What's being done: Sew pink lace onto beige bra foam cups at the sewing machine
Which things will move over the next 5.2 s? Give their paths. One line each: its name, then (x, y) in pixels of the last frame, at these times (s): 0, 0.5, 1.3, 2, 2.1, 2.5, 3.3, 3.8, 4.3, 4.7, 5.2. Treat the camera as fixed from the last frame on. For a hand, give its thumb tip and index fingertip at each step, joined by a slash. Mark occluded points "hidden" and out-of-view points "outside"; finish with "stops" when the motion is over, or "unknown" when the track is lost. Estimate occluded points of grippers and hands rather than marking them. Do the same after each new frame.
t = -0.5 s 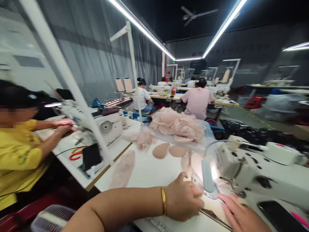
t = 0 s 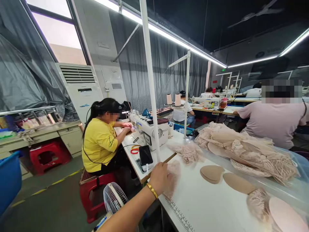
pink lace piece: (171, 179) outside outside outside outside outside outside (254, 217) (264, 231) (265, 230) (267, 231)
beige teardrop foam pad: (212, 173) (212, 173) (212, 173) (213, 169) (213, 169) (213, 172) outside hidden hidden hidden hidden
left hand: (170, 174)/(170, 169) (237, 230)/(229, 225) outside (225, 189)/(223, 176) (220, 180)/(220, 174) (220, 170)/(218, 170) outside outside outside outside outside

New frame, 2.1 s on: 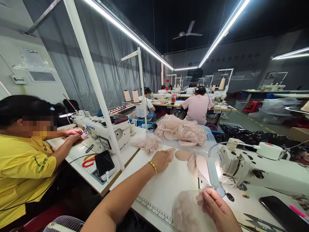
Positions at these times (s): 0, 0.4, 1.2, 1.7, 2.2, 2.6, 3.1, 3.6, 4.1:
pink lace piece: (191, 213) (190, 212) (185, 220) (191, 178) (196, 183) (196, 182) (197, 182) (205, 185) (209, 185)
beige teardrop foam pad: (169, 155) (168, 157) (180, 218) hidden hidden hidden hidden hidden hidden
left hand: (173, 162)/(173, 156) (171, 155)/(170, 155) (200, 217)/(205, 193) (195, 203)/(192, 199) (202, 192)/(199, 194) (206, 196)/(207, 194) (209, 198)/(208, 196) unknown
right hand: (204, 191)/(201, 198) (208, 187)/(201, 192) (198, 203)/(198, 208) (212, 200)/(201, 195) (227, 201)/(212, 195) (227, 204)/(215, 202) (227, 202)/(217, 200) (228, 200)/(216, 190) (227, 199)/(215, 189)

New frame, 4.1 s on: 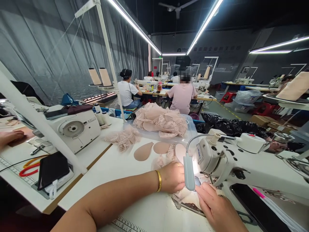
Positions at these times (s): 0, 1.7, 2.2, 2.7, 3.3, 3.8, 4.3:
pink lace piece: (184, 182) outside outside (192, 222) (187, 201) (188, 204) (191, 202)
left hand: (186, 184)/(182, 183) (166, 208)/(168, 204) (174, 215)/(176, 203) outside (178, 215)/(178, 214) (178, 213)/(178, 211) (178, 197)/(175, 198)

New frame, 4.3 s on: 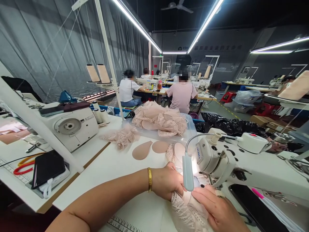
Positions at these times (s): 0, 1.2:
pink lace piece: (189, 203) (194, 192)
left hand: (176, 197)/(173, 198) (193, 187)/(191, 190)
right hand: (207, 201)/(192, 194) (208, 192)/(201, 187)

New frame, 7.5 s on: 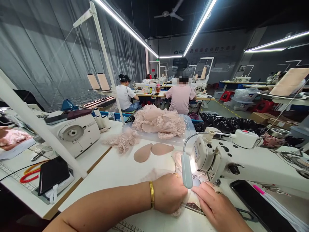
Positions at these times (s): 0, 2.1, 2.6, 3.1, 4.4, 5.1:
pink lace piece: hidden (123, 145) (110, 140) outside (166, 197) outside
bunch of pink lace pieces: (123, 141) (126, 144) (100, 137) hidden (109, 163) (109, 163)
left hand: (179, 200)/(178, 199) (122, 138)/(119, 135) (133, 139)/(134, 141) outside (147, 177)/(149, 169) (156, 209)/(156, 207)

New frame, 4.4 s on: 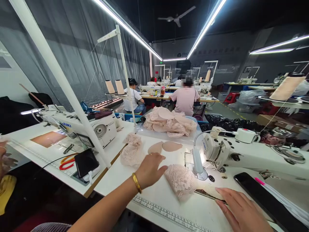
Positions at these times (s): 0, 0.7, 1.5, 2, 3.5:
pink lace piece: (181, 180) (188, 203) (175, 192) (176, 193) (179, 172)
left hand: (164, 165)/(164, 159) (177, 182)/(175, 184) (160, 154)/(159, 152) (156, 148)/(157, 152) (184, 181)/(183, 183)

